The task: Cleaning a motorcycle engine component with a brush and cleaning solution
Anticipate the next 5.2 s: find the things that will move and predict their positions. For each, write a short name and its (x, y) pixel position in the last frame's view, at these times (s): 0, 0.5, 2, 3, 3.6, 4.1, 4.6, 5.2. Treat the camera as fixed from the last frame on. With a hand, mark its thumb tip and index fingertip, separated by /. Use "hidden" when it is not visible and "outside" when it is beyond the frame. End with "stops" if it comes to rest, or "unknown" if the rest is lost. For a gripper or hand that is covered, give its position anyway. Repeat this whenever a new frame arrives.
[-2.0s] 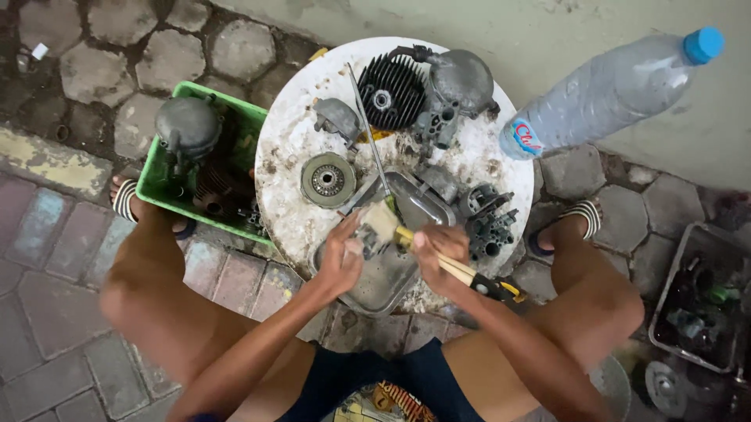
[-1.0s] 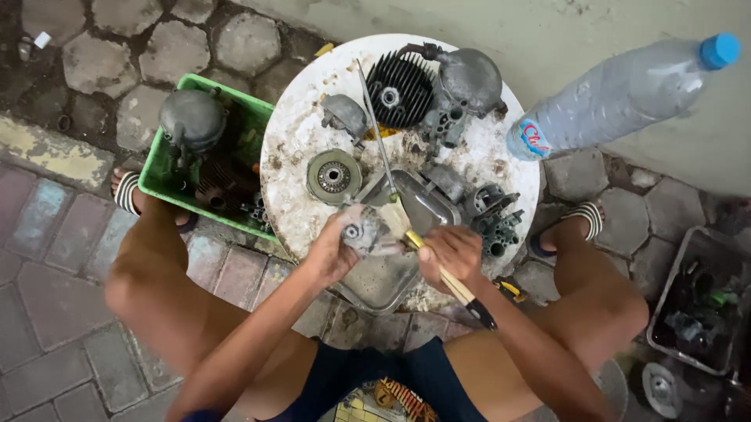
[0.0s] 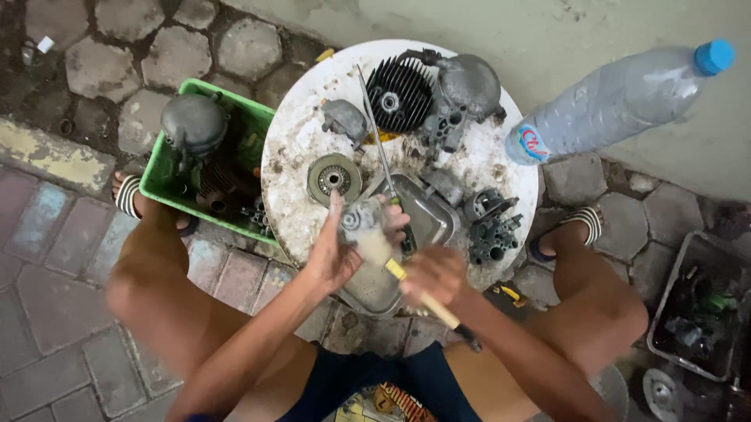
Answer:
wooden-handled paintbrush: (417, 291) (428, 277) (425, 279) (445, 242) (449, 247) (452, 250) (464, 238) (456, 244)
small metal carburetor bowl: (361, 220) (360, 217) (363, 222) (378, 233) (378, 236) (379, 244) stops
left hand: (329, 193)/(383, 195) (327, 198)/(376, 192) (334, 208)/(374, 205) (388, 252)/(374, 213) (383, 255)/(375, 219) (381, 258)/(376, 225) (375, 250)/(372, 225) (363, 246)/(376, 236)
right hand: (403, 274)/(409, 270) (413, 268)/(416, 263) (408, 270)/(412, 269) (432, 222)/(429, 256) (435, 222)/(433, 255) (440, 226)/(440, 263) (450, 223)/(450, 259) (444, 221)/(437, 255)

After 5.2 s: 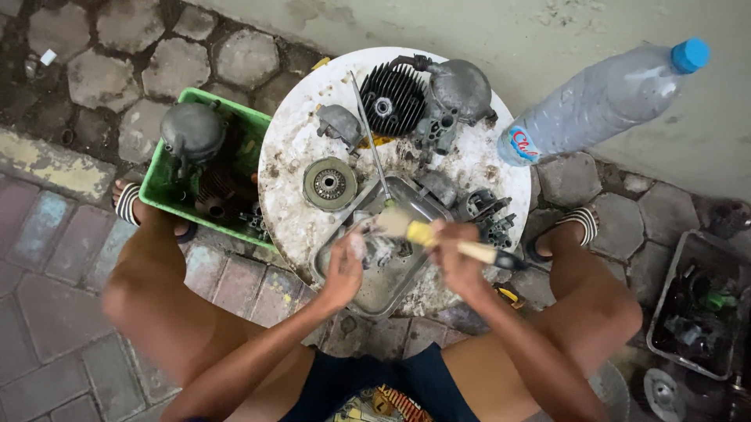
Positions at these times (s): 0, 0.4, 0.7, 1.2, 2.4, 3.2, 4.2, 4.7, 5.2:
wooden-handled paintbrush: (448, 241) (437, 254) (432, 267) (427, 262) (442, 250) (446, 251) (457, 244) (426, 262) (440, 248)
small metal carburetor bowl: (374, 246) (364, 239) (353, 228) (353, 230) (360, 248) (371, 249) (370, 247) (354, 235) (356, 236)
left hand: (357, 246)/(371, 236) (327, 214)/(376, 209) (321, 211)/(368, 204) (337, 209)/(369, 197) (354, 229)/(374, 224) (369, 258)/(372, 246) (375, 245)/(375, 233) (336, 207)/(373, 200) (349, 216)/(377, 200)
right hand: (436, 220)/(429, 253) (416, 233)/(421, 265) (413, 242)/(420, 267) (413, 246)/(419, 265) (431, 230)/(429, 266) (436, 234)/(441, 265) (434, 230)/(436, 257) (414, 239)/(416, 268) (427, 232)/(425, 271)

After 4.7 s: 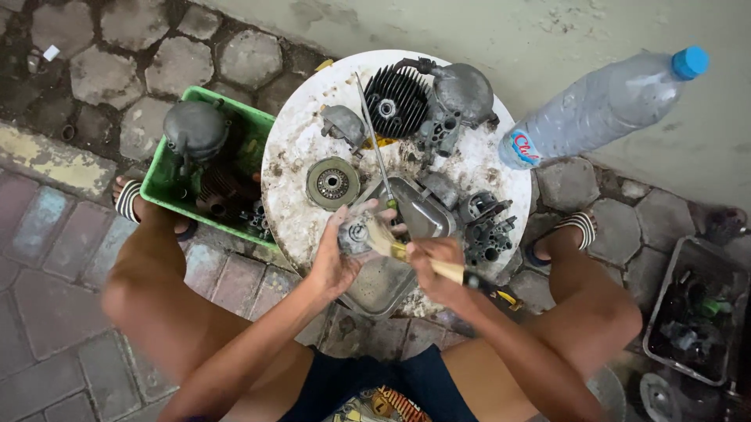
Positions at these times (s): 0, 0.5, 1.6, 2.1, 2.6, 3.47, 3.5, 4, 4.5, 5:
wooden-handled paintbrush: (428, 263) (443, 249) (422, 273) (418, 278) (432, 267) (440, 259) (442, 256) (444, 255) (435, 275) (413, 291)
small metal carburetor bowl: (358, 234) (360, 235) (360, 231) (364, 238) (370, 243) (375, 254) (375, 255) (375, 254) (369, 246) (362, 238)
left hand: (341, 206)/(378, 201) (354, 215)/(381, 201) (328, 209)/(373, 209) (343, 223)/(372, 223) (356, 230)/(372, 219) (382, 272)/(377, 225) (384, 271)/(377, 225) (364, 254)/(374, 232) (348, 230)/(377, 236) (333, 211)/(362, 224)
right hand: (417, 239)/(418, 268) (430, 233)/(428, 271) (405, 262)/(412, 266) (407, 258)/(417, 276) (419, 267)/(415, 268) (426, 246)/(438, 280) (428, 241)/(439, 276) (426, 242)/(435, 272) (414, 257)/(429, 274) (400, 276)/(409, 279)

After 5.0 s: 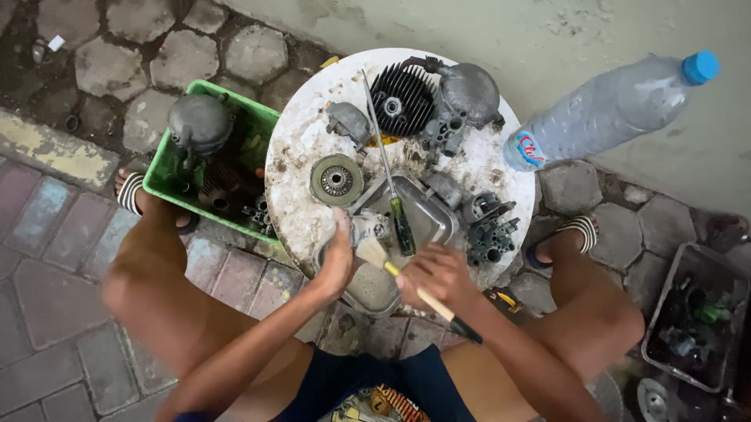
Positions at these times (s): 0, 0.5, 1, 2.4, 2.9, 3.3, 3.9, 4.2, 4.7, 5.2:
wooden-handled paintbrush: (417, 290) (438, 266) (433, 266) (420, 291) (417, 290) (409, 282) (421, 268) stops
left hand: (338, 207)/(366, 222) (333, 206)/(379, 216) (330, 209)/(377, 216) (340, 213)/(377, 212) (336, 201)/(375, 205) (337, 212)/(378, 218) (343, 217)/(369, 214) (338, 221)/(366, 215) (347, 212)/(362, 210) (334, 208)/(370, 207)
right hand: (404, 274)/(412, 277) (424, 248)/(423, 259) (418, 256)/(424, 264) (405, 281)/(413, 280) (404, 274)/(411, 273) (398, 268)/(406, 269) (416, 254)/(418, 250) (406, 250)/(417, 256) (415, 259)/(417, 263) (412, 260)/(417, 259)

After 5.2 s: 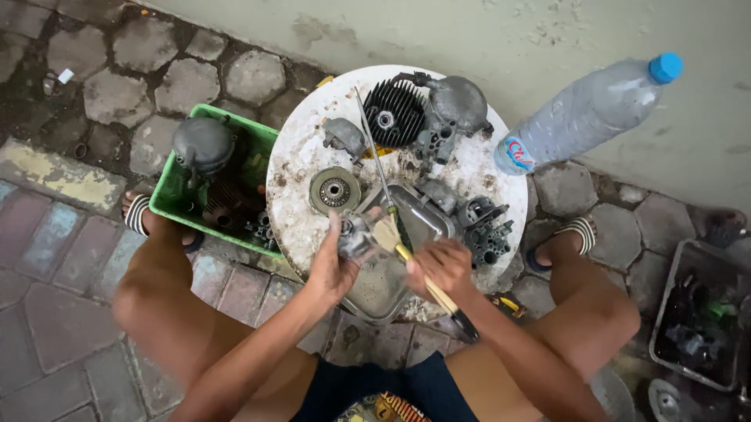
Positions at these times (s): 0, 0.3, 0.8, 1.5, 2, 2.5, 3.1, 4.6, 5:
wooden-handled paintbrush: (424, 274) (423, 271) (434, 263) (431, 277) (422, 272) (441, 251) (444, 254) (454, 262) (443, 266)
small metal carburetor bowl: (356, 238) (359, 238) (359, 236) (362, 241) (365, 247) (370, 265) (382, 276) (386, 282) (385, 282)
left hand: (331, 216)/(367, 214) (345, 224)/(359, 219) (360, 222)/(364, 220) (353, 221)/(354, 221) (345, 231)/(364, 234) (362, 245)/(373, 246) (366, 245)/(378, 240) (373, 264)/(379, 290) (376, 259)/(379, 290)
right hand: (410, 264)/(416, 264) (407, 266)/(412, 256) (419, 257)/(427, 263) (417, 262)/(428, 278) (409, 264)/(419, 273) (427, 239)/(431, 271) (426, 241)/(430, 274) (434, 248)/(443, 278) (429, 254)/(438, 283)

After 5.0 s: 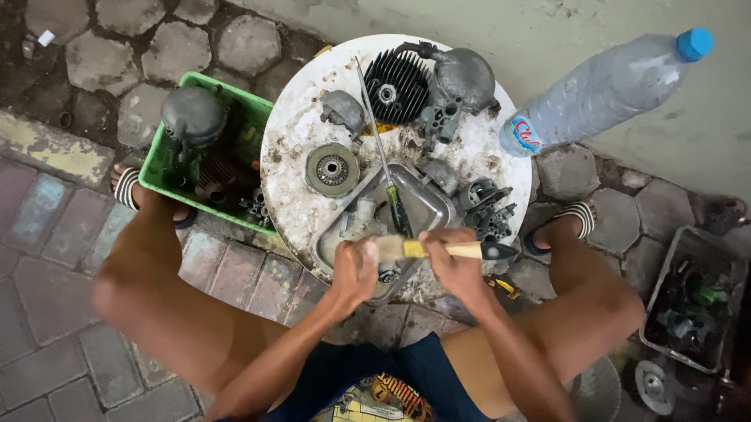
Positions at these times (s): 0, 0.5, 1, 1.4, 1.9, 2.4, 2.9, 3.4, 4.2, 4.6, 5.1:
wooden-handled paintbrush: (444, 250) (442, 249) (441, 251) (452, 244) (454, 240) (452, 243) (459, 247) (462, 244) (449, 231) (439, 239) (433, 246)
small metal carburetor bowl: (383, 265) (368, 262) (368, 256) (367, 254) (368, 256) (369, 258) (371, 254) (372, 243) (383, 249) (380, 241) (349, 215)
left hand: (374, 241)/(376, 273) (355, 235)/(369, 241) (369, 232)/(359, 227) (372, 235)/(355, 227) (370, 233)/(363, 229) (377, 238)/(371, 235) (380, 238)/(367, 226) (369, 228)/(359, 213) (403, 272)/(396, 258) (411, 246)/(380, 206) (380, 230)/(343, 194)
right hand: (429, 237)/(438, 267) (428, 234)/(429, 259) (426, 236)/(425, 261) (433, 234)/(438, 268) (436, 229)/(441, 261) (435, 231)/(437, 254) (437, 229)/(440, 252) (449, 223)/(449, 259) (449, 217)/(428, 244) (451, 224)/(429, 225) (416, 241)/(415, 254)

